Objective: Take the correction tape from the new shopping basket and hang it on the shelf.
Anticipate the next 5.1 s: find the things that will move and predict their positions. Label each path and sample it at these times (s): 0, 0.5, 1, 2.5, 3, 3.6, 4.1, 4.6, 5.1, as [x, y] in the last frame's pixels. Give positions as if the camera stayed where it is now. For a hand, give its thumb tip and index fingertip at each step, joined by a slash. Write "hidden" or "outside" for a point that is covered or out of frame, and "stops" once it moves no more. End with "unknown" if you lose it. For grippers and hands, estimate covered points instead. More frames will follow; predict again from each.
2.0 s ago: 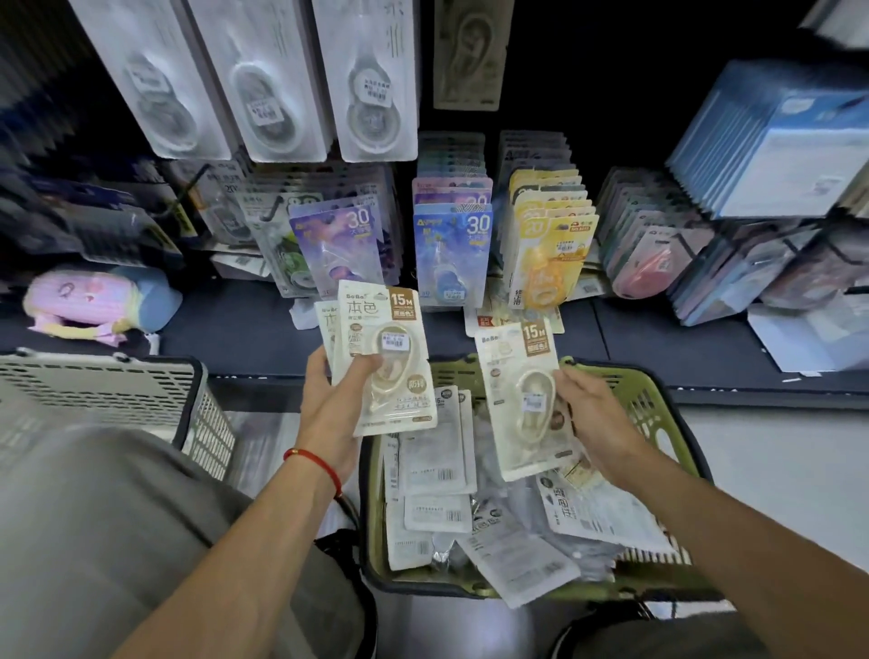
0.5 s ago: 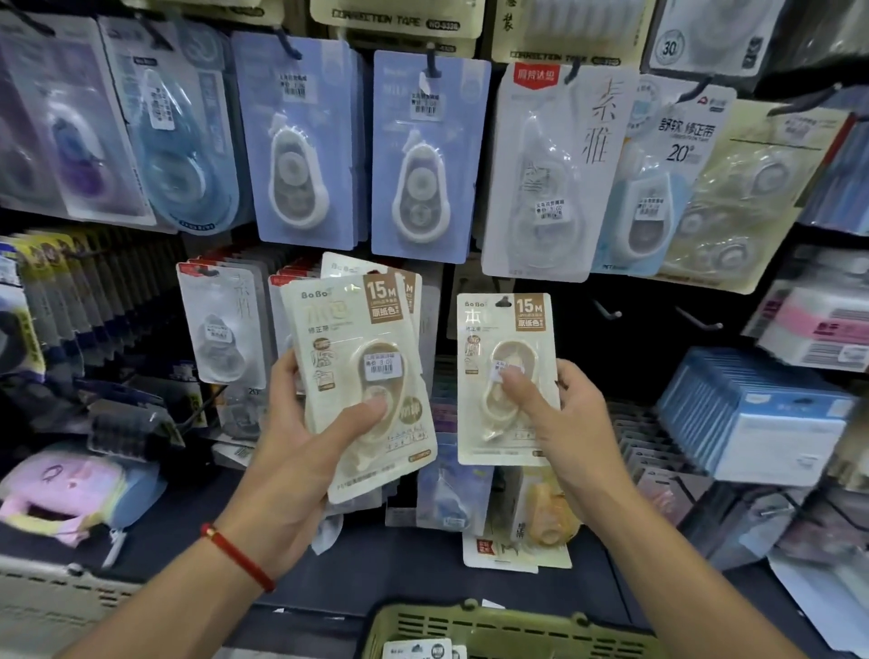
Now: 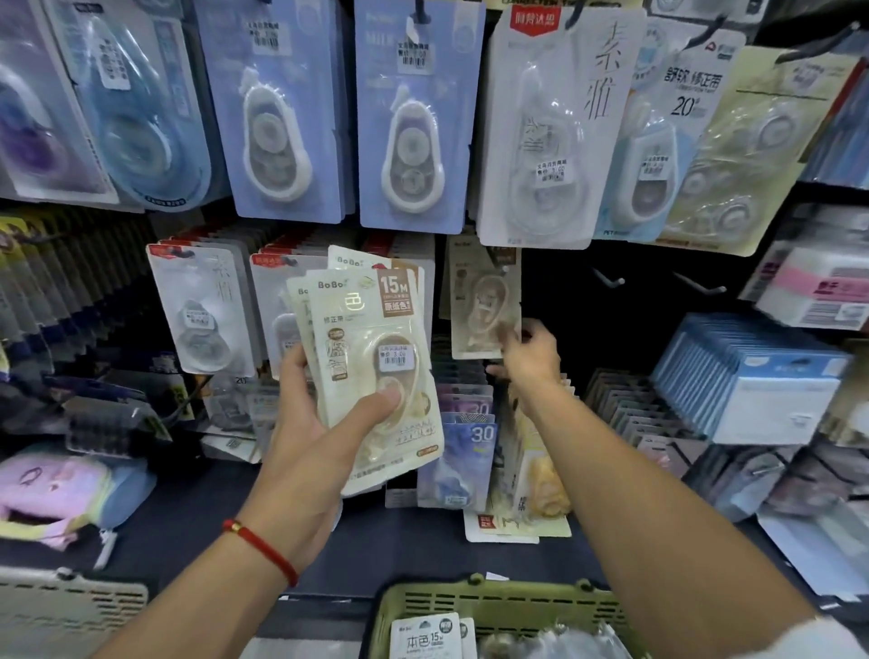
cream 15M correction tape pack: [379, 374] [411, 373] [515, 356] [495, 256] [495, 256] hidden hidden hidden hidden
cream 15M correction tape pack: hidden hidden [393, 353] [471, 378] [512, 353] [499, 329] [478, 287] [480, 287] [490, 246]
cream 15M correction tape pack: [301, 333] [318, 327] [332, 322] [385, 364] [382, 369] [377, 358] [377, 349] [385, 359] [495, 351]
left hand: [405, 398]/[344, 334] [426, 415]/[382, 348] [383, 372]/[368, 339] [437, 414]/[399, 352] [393, 396]/[373, 356] [391, 388]/[368, 342] [397, 388]/[371, 331] [397, 398]/[376, 343] [474, 416]/[444, 350]
right hand: [503, 321]/[509, 323] [444, 383]/[443, 373] [529, 368]/[528, 364] [483, 406]/[496, 384] [528, 370]/[532, 346] [509, 346]/[517, 342] [485, 350]/[485, 305] [483, 350]/[476, 316] [505, 371]/[512, 350]

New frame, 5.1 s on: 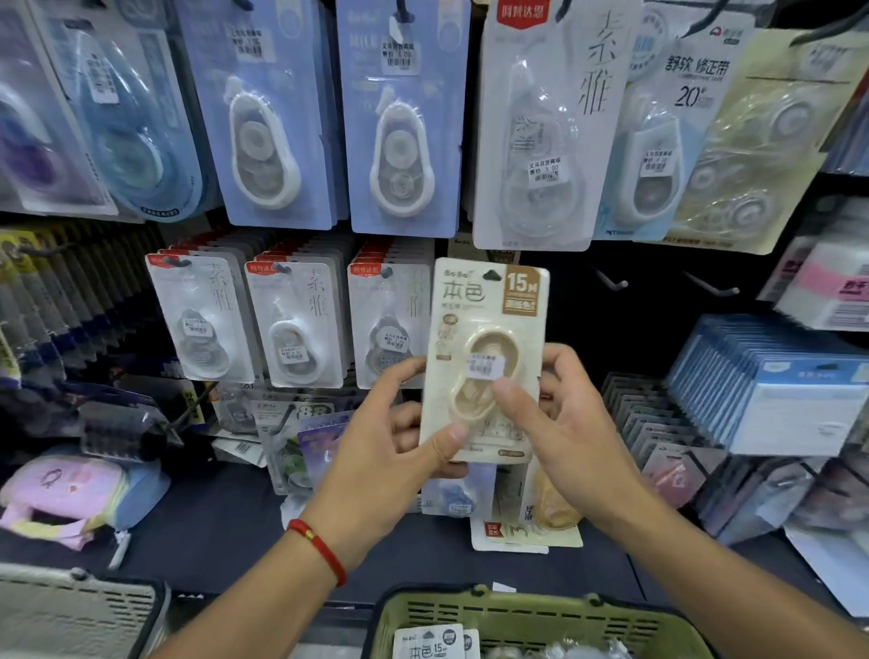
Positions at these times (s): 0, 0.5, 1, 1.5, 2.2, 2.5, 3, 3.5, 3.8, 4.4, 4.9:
cream 15M correction tape pack: [485, 360] [489, 337] [488, 292] [478, 274] stops
cream 15M correction tape pack: hidden hidden hidden outside outside outside outside outside [330, 646] [311, 655] [435, 554]
cream 15M correction tape pack: hidden hidden hidden outside outside outside outside [494, 609] [392, 627] [380, 640] [482, 521]
cream 15M correction tape pack: [428, 643] [428, 643] [428, 643] [428, 643] [428, 643] [428, 643] [428, 643] [428, 643] [428, 643] outside [544, 572]
left hand: [466, 427]/[438, 357] [422, 420]/[431, 360] [408, 429]/[413, 347] [442, 568]/[469, 518] outside outside [405, 650]/[403, 622] [430, 635]/[443, 634] outside/[371, 629] outside/[353, 646] [524, 574]/[488, 498]
right hand: [497, 380]/[507, 357] [506, 346]/[510, 329] [484, 371]/[477, 318] [544, 497]/[535, 488] outside outside outside outside outside outside [554, 558]/[542, 572]

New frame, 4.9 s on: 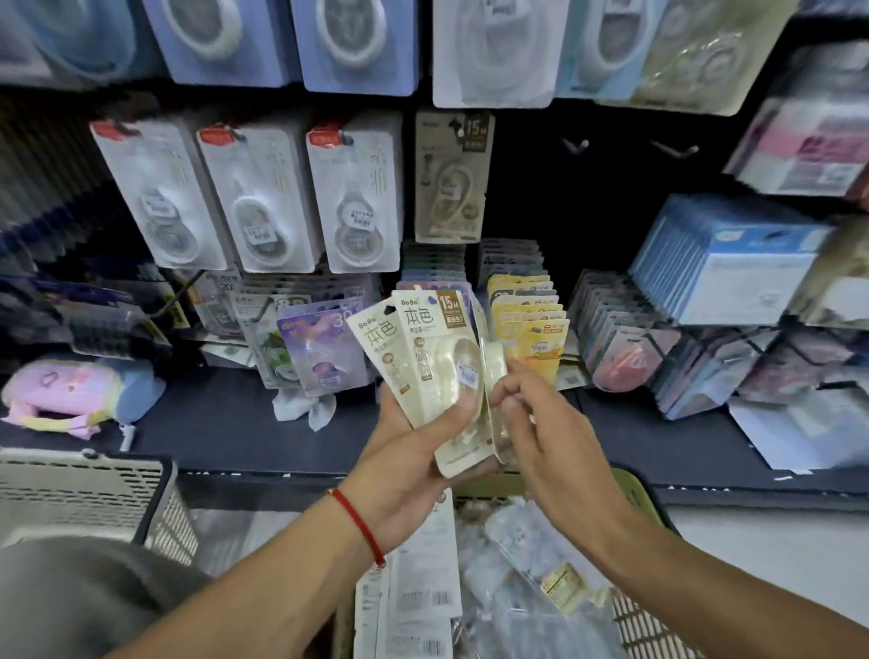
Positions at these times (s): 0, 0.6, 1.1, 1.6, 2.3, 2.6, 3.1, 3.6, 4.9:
cream 15M correction tape pack: [382, 349] [367, 210] [229, 173] [232, 175] [365, 234] [377, 232] [330, 229] [352, 229] [471, 220]
cream 15M correction tape pack: [447, 376] [433, 269] [315, 219] [315, 215] [430, 281] [452, 254] [467, 218] [456, 194] [416, 155]
cream 15M correction tape pack: [494, 401] [519, 274] [462, 216] [454, 206] [443, 129] [443, 129] hidden hidden hidden
left hand: [477, 404]/[451, 355] [449, 320]/[448, 250] [338, 266]/[304, 205] [342, 264]/[309, 204] [434, 323]/[410, 248] [437, 299]/[407, 228] [345, 247]/[332, 217] [364, 248]/[349, 215] [384, 280]/[388, 227]
right hand: [506, 396]/[495, 406] [484, 315]/[539, 267] [465, 220]/[484, 200] [469, 243]/[467, 236] [456, 284]/[461, 270] [473, 274]/[482, 265] [493, 212]/[503, 207] [470, 251]/[493, 245] [480, 289]/[502, 241]

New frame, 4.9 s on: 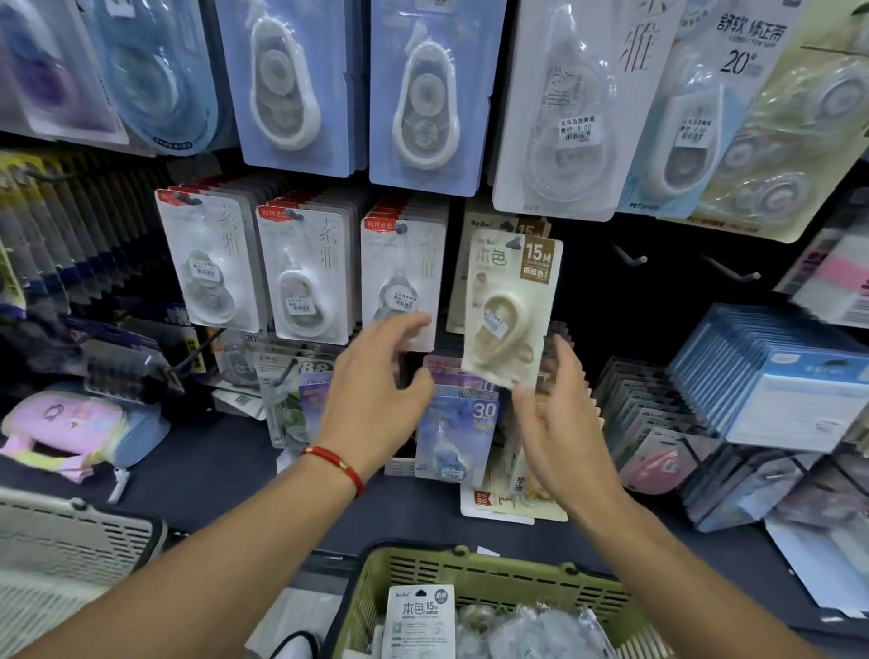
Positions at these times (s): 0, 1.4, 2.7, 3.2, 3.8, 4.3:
cream 15M correction tape pack: [509, 308] [494, 289] stops
cream 15M correction tape pack: [420, 622] outside [281, 571] [234, 561] [399, 430] [341, 277]
cream 15M correction tape pack: hidden outside [321, 613] [290, 607] [430, 448] [402, 316]
cream 15M correction tape pack: hidden outside outside outside [526, 494] [558, 333]
left hand: [421, 370]/[431, 317] [374, 643]/[372, 636] [349, 602]/[328, 570] [311, 588]/[276, 568] [458, 441]/[440, 415] [387, 290]/[375, 291]
right hand: [518, 387]/[543, 338] [426, 650]/[414, 626] [394, 639]/[376, 650] outside [523, 445]/[505, 427] [550, 313]/[546, 303]

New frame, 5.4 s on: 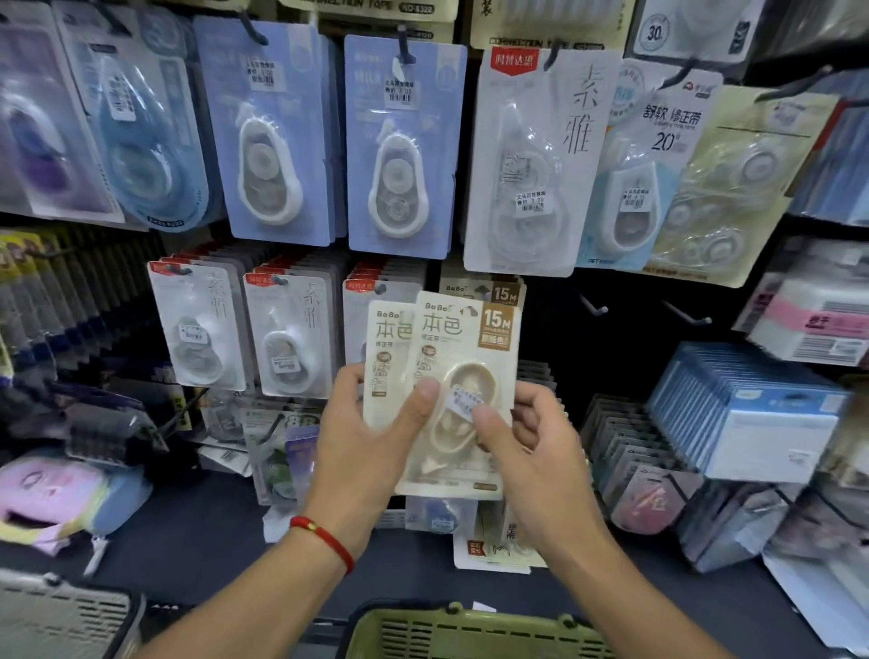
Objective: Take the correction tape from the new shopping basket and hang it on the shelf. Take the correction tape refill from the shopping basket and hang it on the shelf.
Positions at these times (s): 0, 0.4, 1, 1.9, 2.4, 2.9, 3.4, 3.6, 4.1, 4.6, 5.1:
cream 15M correction tape pack: [388, 360] [358, 374] [459, 377] [478, 343] [474, 413] stops
cream 15M correction tape pack: [462, 394] [488, 379] [513, 298] hidden hidden hidden hidden hidden hidden hidden hidden
green shopping basket: [478, 635] [478, 635] [478, 635] [478, 635] [478, 635] outside outside outside stops
left hand: [432, 385]/[400, 369] [346, 355]/[339, 347] [448, 394]/[427, 342] [452, 455]/[474, 383] [411, 640]/[414, 580] outside/[381, 605] outside/[432, 653] outside outside outside outside
right hand: [476, 405]/[488, 387] [508, 376]/[518, 361] [478, 398]/[494, 381] [498, 458]/[481, 389] outside/[668, 643] outside outside outside outside outside outside

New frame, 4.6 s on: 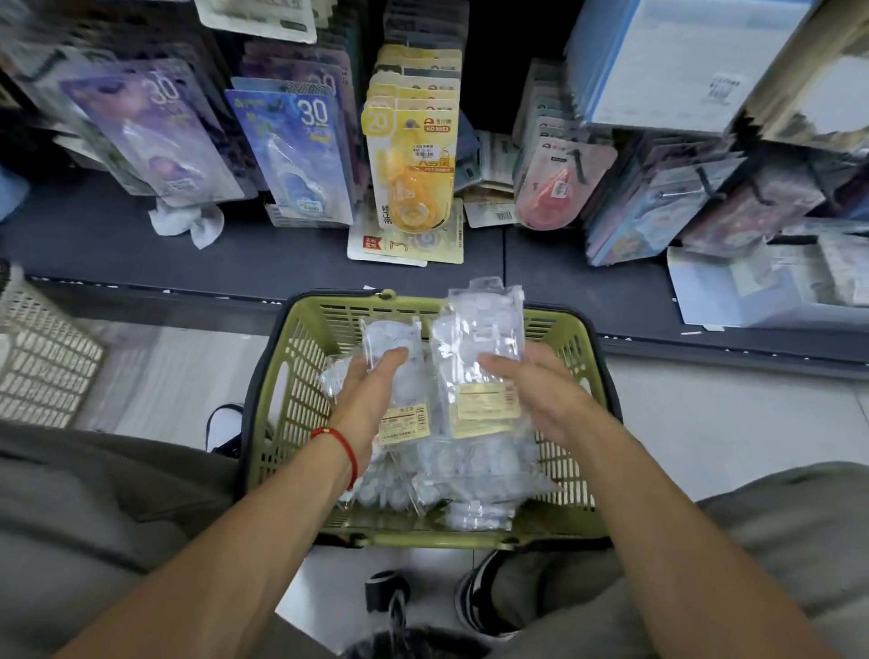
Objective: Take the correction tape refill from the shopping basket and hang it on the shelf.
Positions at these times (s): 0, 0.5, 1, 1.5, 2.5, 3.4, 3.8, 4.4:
clear bag of tape refills: [396, 380] [343, 378] [393, 267] outside outside outside outside outside
clear bag of tape refills: [482, 359] [380, 373] [428, 283] [366, 64] outside outside [247, 3] [358, 67]
clear bag of tape refills: hidden [483, 384] [511, 265] outside outside outside outside outside
left hand: [408, 343]/[375, 352] [386, 377]/[362, 366] [440, 294]/[426, 262] outside outside outside outside outside
right hand: [471, 360]/[481, 352] [478, 407]/[508, 373] [518, 254]/[512, 285] outside outside outside outside outside

